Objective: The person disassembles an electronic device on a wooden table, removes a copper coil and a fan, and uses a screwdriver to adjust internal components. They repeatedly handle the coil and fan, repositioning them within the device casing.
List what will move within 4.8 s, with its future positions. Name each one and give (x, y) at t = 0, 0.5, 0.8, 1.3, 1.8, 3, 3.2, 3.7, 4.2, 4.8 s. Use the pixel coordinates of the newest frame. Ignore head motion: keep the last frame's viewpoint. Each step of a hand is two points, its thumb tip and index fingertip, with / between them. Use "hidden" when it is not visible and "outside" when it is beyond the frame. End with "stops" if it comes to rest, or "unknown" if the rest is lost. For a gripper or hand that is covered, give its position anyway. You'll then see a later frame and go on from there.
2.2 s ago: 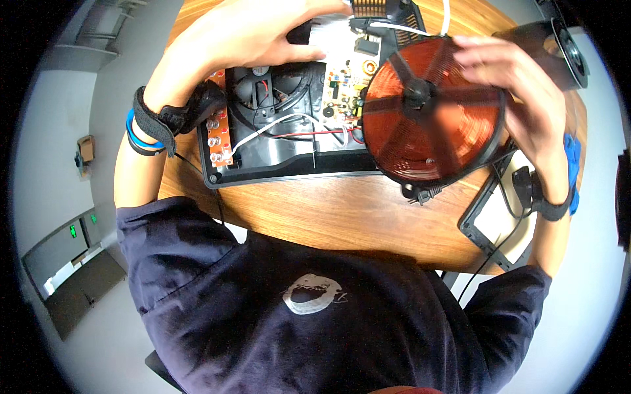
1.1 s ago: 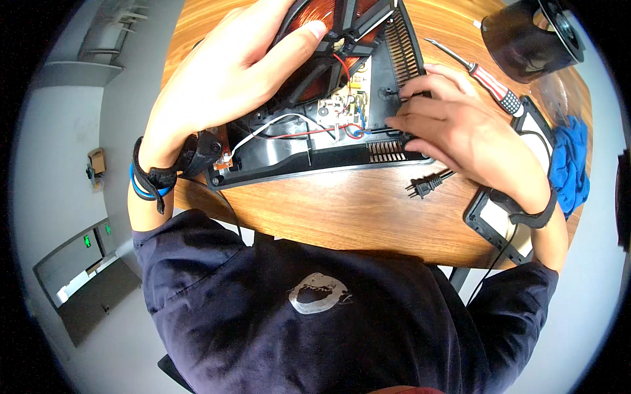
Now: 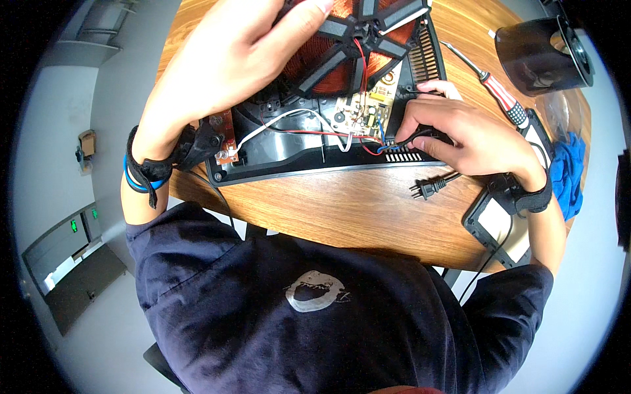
round copper induction coil: (359, 35) (358, 25) (364, 19) (379, 21) (373, 30) (346, 50) (317, 49) (295, 45) (337, 118) (353, 139)
circuit board with silver heatsink: (369, 106) (369, 106) (369, 106) (369, 106) (370, 108) (369, 120) (361, 111) (345, 94) (343, 34) (338, 24)
black power cord with plug: (450, 177) (450, 177) (450, 177) (468, 165) stops
left hand: (324, 4)/outside outside outside outside (279, 11)/outside (262, 12)/outside (248, 21)/(267, 2) (257, 10)/outside (309, 181)/(341, 151) (312, 225)/(363, 194)
right hand: (415, 147)/(401, 143) (410, 146)/(389, 136) (406, 140)/(391, 127) (431, 61)/(434, 18) (423, 49)/(417, 16) (421, 49)/(405, 17) (406, 49)/(385, 20) (398, 50)/(371, 22) (404, 59)/(392, 22) (402, 39)/(386, 19)

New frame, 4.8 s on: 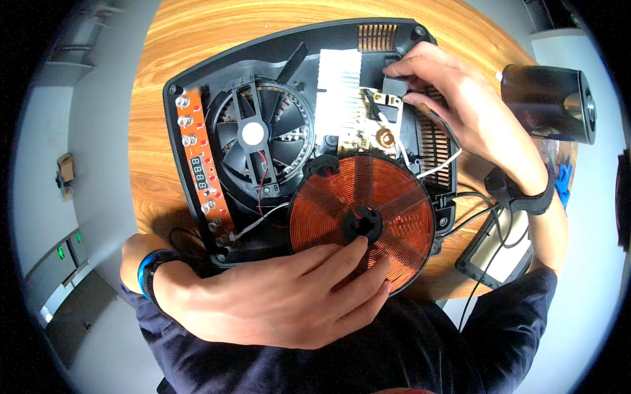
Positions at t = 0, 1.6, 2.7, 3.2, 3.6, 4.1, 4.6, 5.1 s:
round copper induction coil: (363, 223) (335, 269) stops
circuit board with silver heatsink: (361, 113) (359, 148) (354, 187) (313, 196) (351, 173) (354, 171) (356, 172) (350, 170)
left hand: (329, 307)/(375, 279) (297, 185)/(353, 115) (297, 178)/(355, 142) (272, 202)/(309, 146) (301, 162)/(359, 131) (319, 146)/(352, 125) (313, 141)/(358, 106) (336, 137)/(354, 108)
right hand: (412, 96)/(397, 72) (407, 144)/(402, 118) (455, 138)/(427, 90) (444, 143)/(423, 94) (460, 144)/(430, 97) (411, 154)/(404, 132) (410, 153)/(407, 135) (407, 154)/(404, 138)

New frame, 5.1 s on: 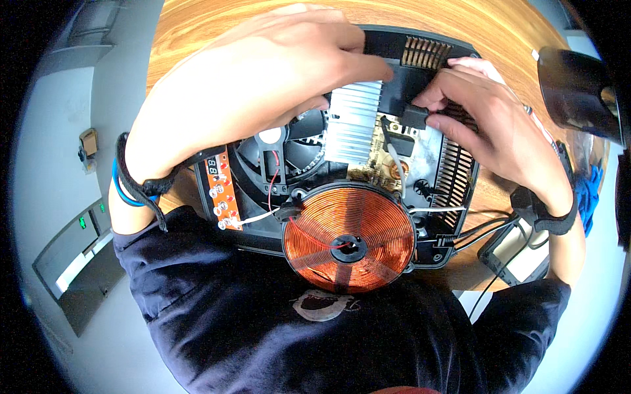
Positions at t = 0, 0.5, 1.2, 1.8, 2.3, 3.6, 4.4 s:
circuit board with silver heatsink: (375, 136) (376, 141) (388, 137) (404, 146) stops
left hand: (358, 94)/(380, 68) (305, 117)/(394, 84) (319, 168)/(366, 129) (345, 215)/(371, 152) (349, 208)/(366, 150) (367, 208)/(370, 154) (364, 207)/(386, 151)
right hand: (438, 123)/(435, 106) (434, 120)/(431, 104) (441, 107)/(427, 92) (561, 145)/(562, 135) (548, 153)/(551, 146) (572, 133)/(573, 131) (585, 130)/(585, 129)

